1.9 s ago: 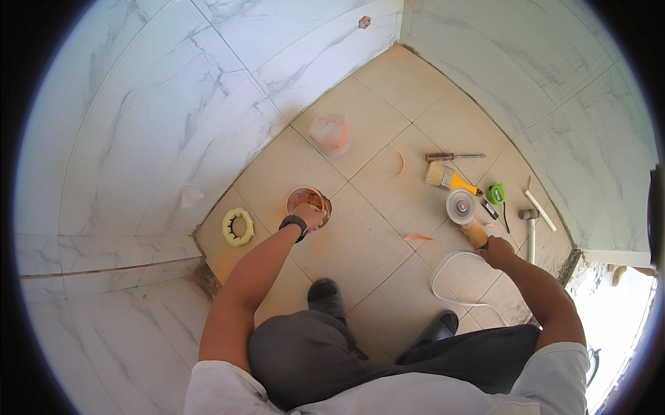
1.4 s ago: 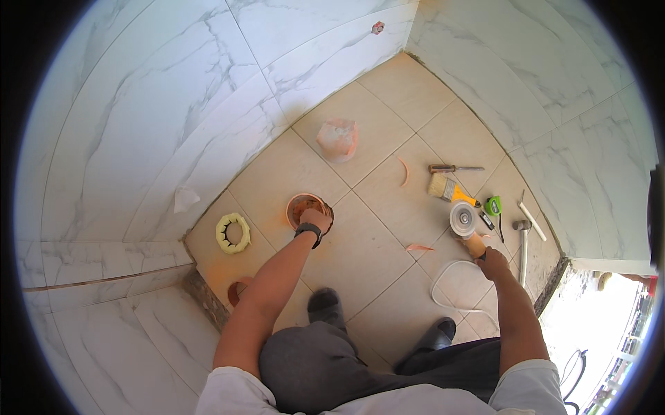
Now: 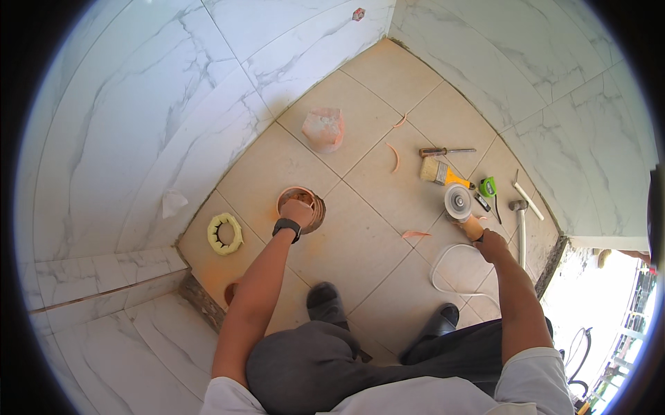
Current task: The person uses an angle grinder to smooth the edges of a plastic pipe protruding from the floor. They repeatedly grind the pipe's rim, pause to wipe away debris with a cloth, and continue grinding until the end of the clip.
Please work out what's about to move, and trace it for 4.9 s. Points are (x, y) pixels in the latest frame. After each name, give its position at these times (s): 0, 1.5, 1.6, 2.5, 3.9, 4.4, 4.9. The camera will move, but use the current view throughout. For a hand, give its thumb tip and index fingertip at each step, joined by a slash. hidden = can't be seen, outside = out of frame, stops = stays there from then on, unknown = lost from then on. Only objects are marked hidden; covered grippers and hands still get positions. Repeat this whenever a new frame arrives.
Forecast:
left hand: (307, 213)/(305, 217) (320, 211)/(314, 210) (320, 211)/(314, 210) (316, 216)/(310, 213) (323, 190)/(315, 181) (316, 279)/(309, 265) (310, 281)/(300, 261)
right hand: (475, 245)/(486, 238) (476, 248)/(486, 241) (476, 248)/(486, 241) (475, 245)/(486, 239) (475, 245)/(487, 238) (416, 238)/(423, 220) (465, 173)/(474, 157)

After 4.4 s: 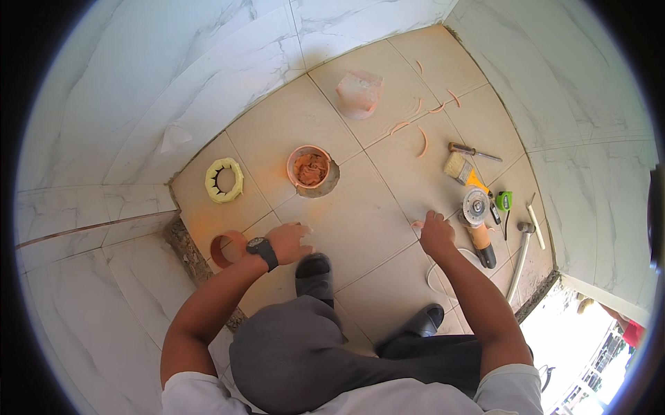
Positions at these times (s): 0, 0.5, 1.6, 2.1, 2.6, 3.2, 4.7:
orange angle grinder: (478, 228) (478, 228) (444, 165) (364, 171) (347, 176) (356, 171) (347, 167)
wide orange plastic offcut: (418, 224) hidden (417, 48) stops
left hand: (311, 247)/(307, 230) (304, 249)/(298, 225) (274, 198)/(265, 179) (244, 200)/(230, 185) (369, 164)/(364, 165) (376, 155)/(367, 157) (346, 151)/(352, 146)
right hand: (422, 230)/(433, 214) (491, 178)/(502, 166) (501, 203)/(494, 169) (418, 189)/(410, 179) (403, 189)/(390, 181) (410, 195)/(400, 188) (388, 153)/(374, 140)

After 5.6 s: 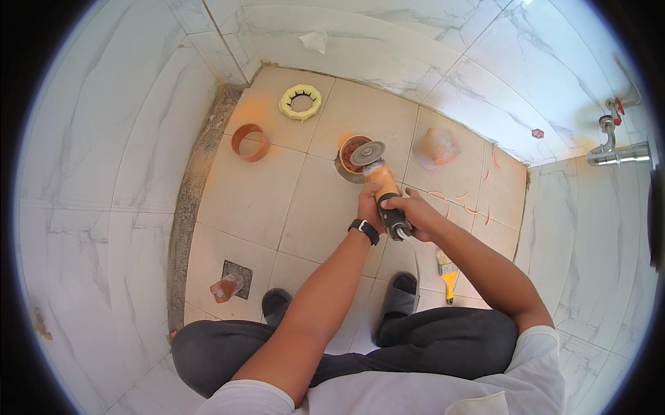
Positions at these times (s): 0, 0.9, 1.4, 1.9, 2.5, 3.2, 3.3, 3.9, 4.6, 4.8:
orange angle grinder: (381, 182) (364, 177) (359, 177) (358, 171) (355, 171) (353, 171) (353, 172) (350, 171) (362, 167) (376, 150)
left hand: (378, 182)/(395, 184) (353, 178)/(372, 182) (345, 177)/(362, 182) (339, 174)/(357, 179) (337, 173)/(355, 178) (334, 173)/(352, 178) (333, 173)/(351, 177) (332, 172)/(350, 177) (318, 171)/(336, 176) (333, 158)/(347, 165)
right hand: (385, 202)/(393, 195) (347, 200)/(376, 186) (341, 195)/(372, 185) (337, 191)/(372, 182) (333, 188)/(370, 181) (333, 184)/(366, 181) (333, 184)/(366, 181) (325, 185)/(357, 181) (344, 191)/(377, 184) (375, 183)/(393, 173)

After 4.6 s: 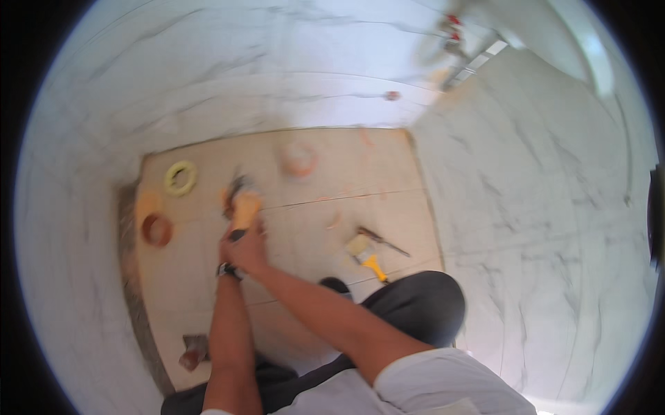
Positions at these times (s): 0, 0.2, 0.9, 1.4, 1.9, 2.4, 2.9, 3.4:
orange angle grinder: (244, 210) (246, 191) (291, 192) (278, 211) (270, 203) (268, 208) (265, 213) (263, 213)
left hand: (214, 229)/(231, 227) (218, 213)/(234, 213) (149, 315)/(136, 314) (264, 219)/(280, 220) (282, 195)/(277, 200) (279, 205)/(278, 208) (272, 211)/(270, 213) (270, 212)/(268, 214)
right hand: (236, 237)/(261, 217) (257, 218)/(270, 201) (313, 205)/(302, 203) (311, 214)/(292, 231) (307, 231)/(302, 211) (293, 233)/(294, 219) (286, 236)/(290, 223) (282, 235)/(287, 222)

